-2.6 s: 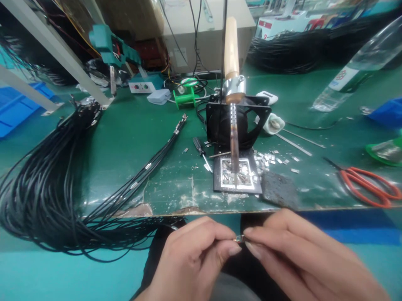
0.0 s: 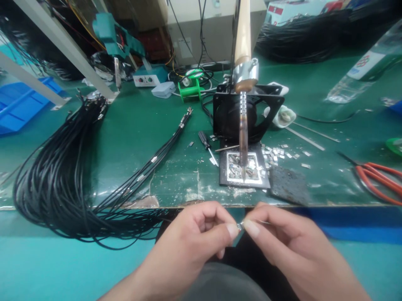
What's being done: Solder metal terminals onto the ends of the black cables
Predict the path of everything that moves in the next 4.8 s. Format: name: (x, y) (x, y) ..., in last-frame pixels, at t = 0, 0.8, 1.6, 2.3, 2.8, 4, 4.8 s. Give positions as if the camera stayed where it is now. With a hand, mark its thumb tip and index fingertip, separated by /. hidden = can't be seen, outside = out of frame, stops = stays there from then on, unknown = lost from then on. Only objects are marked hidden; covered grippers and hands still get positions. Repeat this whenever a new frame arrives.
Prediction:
black cable with metal terminal: (239, 227) (242, 222) (244, 206) (244, 187) (244, 185) (244, 185) (246, 202)
left hand: (241, 229)/(235, 237) (245, 226)/(238, 233) (250, 209)/(241, 215) (247, 186)/(241, 193) (246, 185)/(240, 192) (246, 185)/(240, 191) (251, 205)/(243, 211)
right hand: (241, 223)/(242, 239) (245, 218)/(245, 235) (249, 200)/(249, 218) (249, 181)/(245, 197) (249, 179)/(245, 196) (248, 181)/(248, 199) (252, 197)/(254, 218)

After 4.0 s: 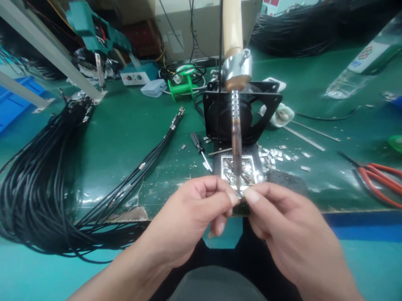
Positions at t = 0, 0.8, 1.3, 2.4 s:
black cable with metal terminal: (239, 196) (241, 215) (244, 233) (247, 248)
left hand: (241, 197)/(235, 204) (246, 222)/(238, 227) (247, 237)/(242, 244) (250, 253)/(244, 268)
right hand: (244, 192)/(245, 208) (248, 211)/(251, 231) (253, 229)/(264, 260) (252, 243)/(254, 259)

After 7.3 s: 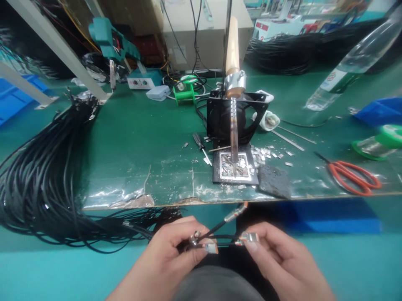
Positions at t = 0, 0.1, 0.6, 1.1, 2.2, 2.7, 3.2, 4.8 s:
small bunch of black cables with metal terminals: (204, 239) (207, 242) (208, 243) (213, 246) (216, 249) (217, 243) (214, 246) (219, 242)
left hand: (214, 239)/(209, 260) (215, 239)/(214, 260) (212, 244)/(217, 259) (215, 246)/(231, 244) (216, 251)/(233, 242) (207, 244)/(226, 220) (207, 247)/(227, 221) (226, 263)/(225, 258)
right hand: (246, 237)/(240, 247) (251, 237)/(244, 241) (256, 232)/(263, 254) (263, 225)/(259, 227) (265, 221)/(257, 230) (250, 244)/(239, 241) (235, 234)/(238, 233) (247, 246)/(245, 259)

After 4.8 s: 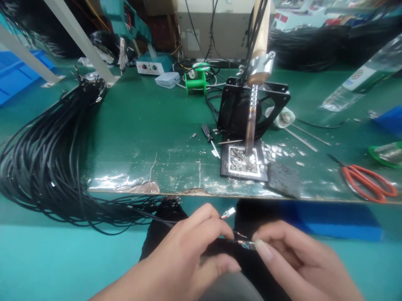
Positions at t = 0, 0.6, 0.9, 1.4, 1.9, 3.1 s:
small bunch of black cables with metal terminals: (223, 234) (225, 235) (225, 235) (227, 232) (231, 230) (247, 227)
left hand: (230, 254)/(229, 249) (229, 244)/(223, 262) (230, 242)/(222, 262) (219, 232)/(237, 230) (233, 235)/(236, 245) (223, 243)/(253, 239)
right hand: (254, 240)/(247, 252) (251, 234)/(251, 257) (249, 229)/(254, 254) (254, 228)/(259, 253) (258, 233)/(251, 229) (258, 222)/(252, 234)

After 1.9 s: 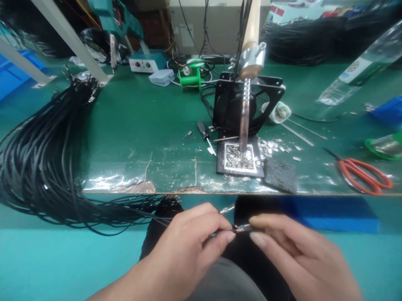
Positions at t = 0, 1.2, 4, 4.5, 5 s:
small bunch of black cables with metal terminals: (226, 227) (241, 224) (238, 177) (238, 175) (238, 172)
left hand: (228, 233)/(231, 242) (218, 241)/(248, 236) (243, 174)/(227, 177) (241, 173)/(223, 174) (240, 174)/(223, 171)
right hand: (253, 230)/(246, 225) (252, 218)/(247, 231) (246, 197)/(248, 188) (244, 194)/(244, 181) (243, 191)/(243, 179)

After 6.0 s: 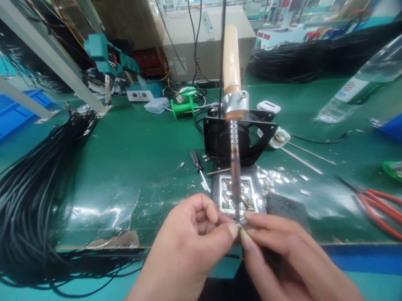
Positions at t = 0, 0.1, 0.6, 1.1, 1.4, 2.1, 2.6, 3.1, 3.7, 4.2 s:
left hand: (239, 235)/(215, 228) (240, 237)/(215, 230) (240, 232)/(215, 234) (239, 226)/(214, 230) (241, 227)/(214, 230) (243, 230)/(216, 238) (240, 224)/(215, 231) (241, 221)/(214, 231) stops
right hand: (246, 245)/(246, 234) (246, 247)/(245, 235) (246, 248)/(246, 240) (246, 243)/(249, 237) (248, 241)/(250, 235) (248, 222)/(250, 244) (241, 215)/(248, 233) (243, 216)/(246, 232) (246, 216)/(249, 230) (243, 218)/(247, 234)

